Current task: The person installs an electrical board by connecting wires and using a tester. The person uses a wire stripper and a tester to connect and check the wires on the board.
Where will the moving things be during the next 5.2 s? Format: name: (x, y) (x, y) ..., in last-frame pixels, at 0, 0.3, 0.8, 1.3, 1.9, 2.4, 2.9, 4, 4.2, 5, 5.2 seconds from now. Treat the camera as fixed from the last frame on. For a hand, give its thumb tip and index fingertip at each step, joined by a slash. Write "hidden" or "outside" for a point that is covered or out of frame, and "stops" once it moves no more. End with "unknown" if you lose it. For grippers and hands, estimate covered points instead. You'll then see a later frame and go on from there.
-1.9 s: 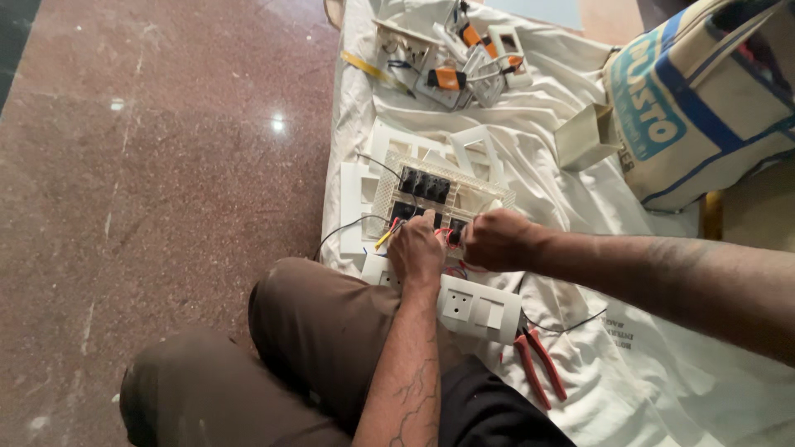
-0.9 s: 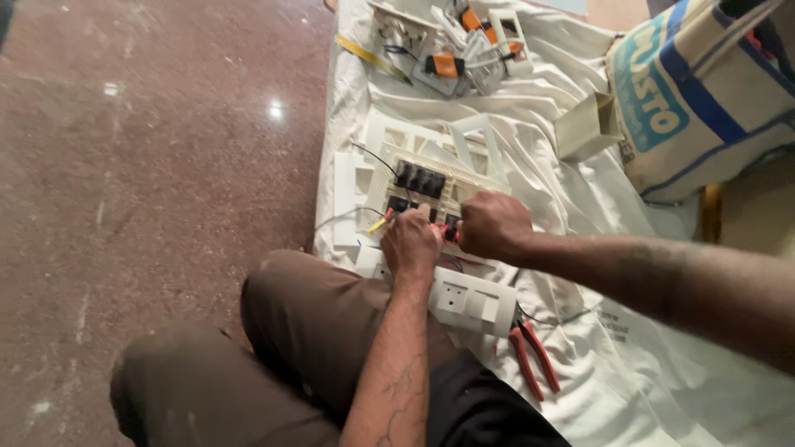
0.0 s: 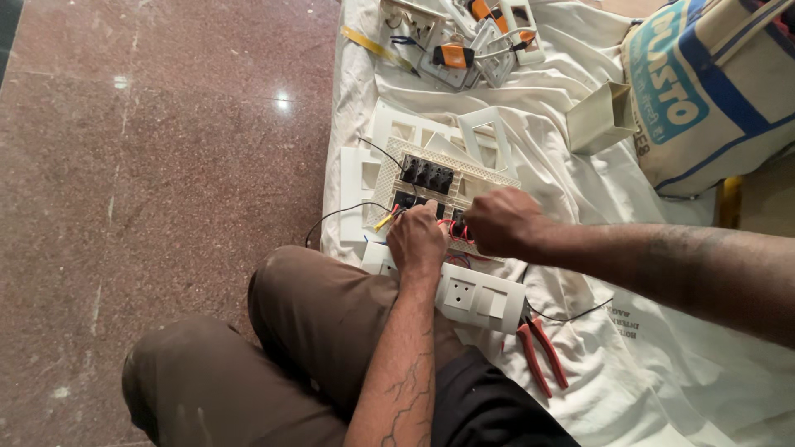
cream switch board with black modules: (440, 201) (444, 204) (449, 196) (460, 197) (461, 201) (453, 198) (455, 200) (450, 201) (453, 201) (461, 196) (461, 196)
yellow tester screwdriver: hidden hidden (528, 246) (576, 235) stops
red-handled pliers: (537, 344) (537, 344) (537, 344) (537, 344) (537, 344) (537, 344) (537, 344) (531, 334) (541, 336) (508, 244) (503, 244)
red wire: (448, 226) (447, 226) (450, 218) (456, 230) (463, 203) (463, 187) (464, 183) (464, 183) (467, 183) (484, 207) (481, 219)
left hand: (437, 219)/(432, 211) (440, 220)/(433, 204) (444, 222)/(435, 221) (459, 228)/(449, 223) (448, 193)/(433, 194) (448, 201)/(442, 208) (449, 200)/(448, 194) (442, 196)/(438, 202) (447, 195)/(440, 203) (474, 209)/(473, 201) (477, 211)/(476, 202)
right hand: (488, 227)/(492, 233) (469, 226)/(478, 215) (522, 253)/(532, 249) (459, 226)/(454, 220) (469, 225)/(464, 234) (457, 205)/(459, 209) (468, 200)/(468, 192) (521, 362)/(539, 327) (551, 358)/(551, 343) (497, 275)/(495, 279) (494, 273)/(495, 280)

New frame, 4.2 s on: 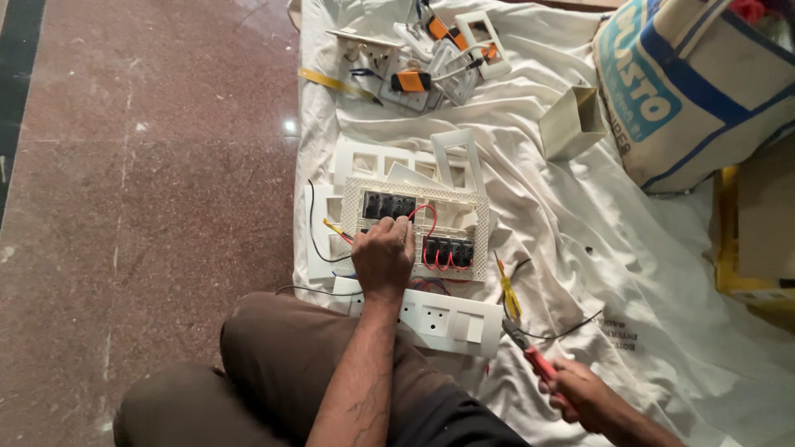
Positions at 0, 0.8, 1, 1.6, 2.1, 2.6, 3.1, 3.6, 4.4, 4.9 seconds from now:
red-handled pliers: (534, 356) (469, 273) (467, 272) (479, 270) (466, 263) (463, 262) (466, 253) (482, 260) (482, 263) (484, 268)
red wire: (429, 209) (442, 234) (440, 248) (430, 225) (431, 213) (429, 211) (429, 212) (431, 216) (455, 243) (450, 248)
left hand: (410, 223)/(403, 232) (432, 238)/(431, 229) (435, 239)/(435, 230) (427, 226)/(427, 222) (432, 237)/(436, 235) (432, 242)/(436, 240) (456, 246)/(434, 248) (423, 225)/(410, 244) (454, 243)/(456, 242) (452, 254)/(452, 251)
right hand: (548, 379)/(551, 361) (466, 303)/(466, 307) (466, 300)/(470, 306) (474, 289)/(470, 305) (468, 289)/(471, 292) (468, 285)/(482, 291) (473, 275)/(477, 280) (476, 270)/(461, 286) (486, 289)/(486, 286) (489, 289)/(505, 297)

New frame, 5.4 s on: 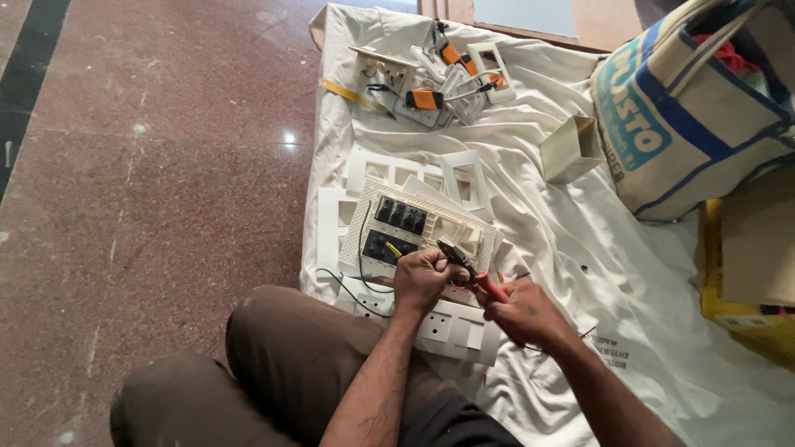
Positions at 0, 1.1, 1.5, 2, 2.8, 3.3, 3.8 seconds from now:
red-handled pliers: (478, 277) (524, 322) (508, 349) stops
red wire: (451, 263) (435, 255) (430, 240) (429, 243) (438, 264) (435, 279) (436, 277)
left hand: (464, 266)/(446, 272) (429, 248)/(428, 214) (425, 240)/(426, 230) (419, 252)/(429, 237) (436, 263)/(438, 259) (438, 276)/(428, 269) (432, 267)/(428, 266)
right hand: (483, 302)/(487, 312) (505, 331)/(534, 330) (440, 235)/(438, 208) (437, 242)/(435, 233) (447, 262)/(438, 256) (447, 267)/(448, 279) (447, 272)/(446, 264)

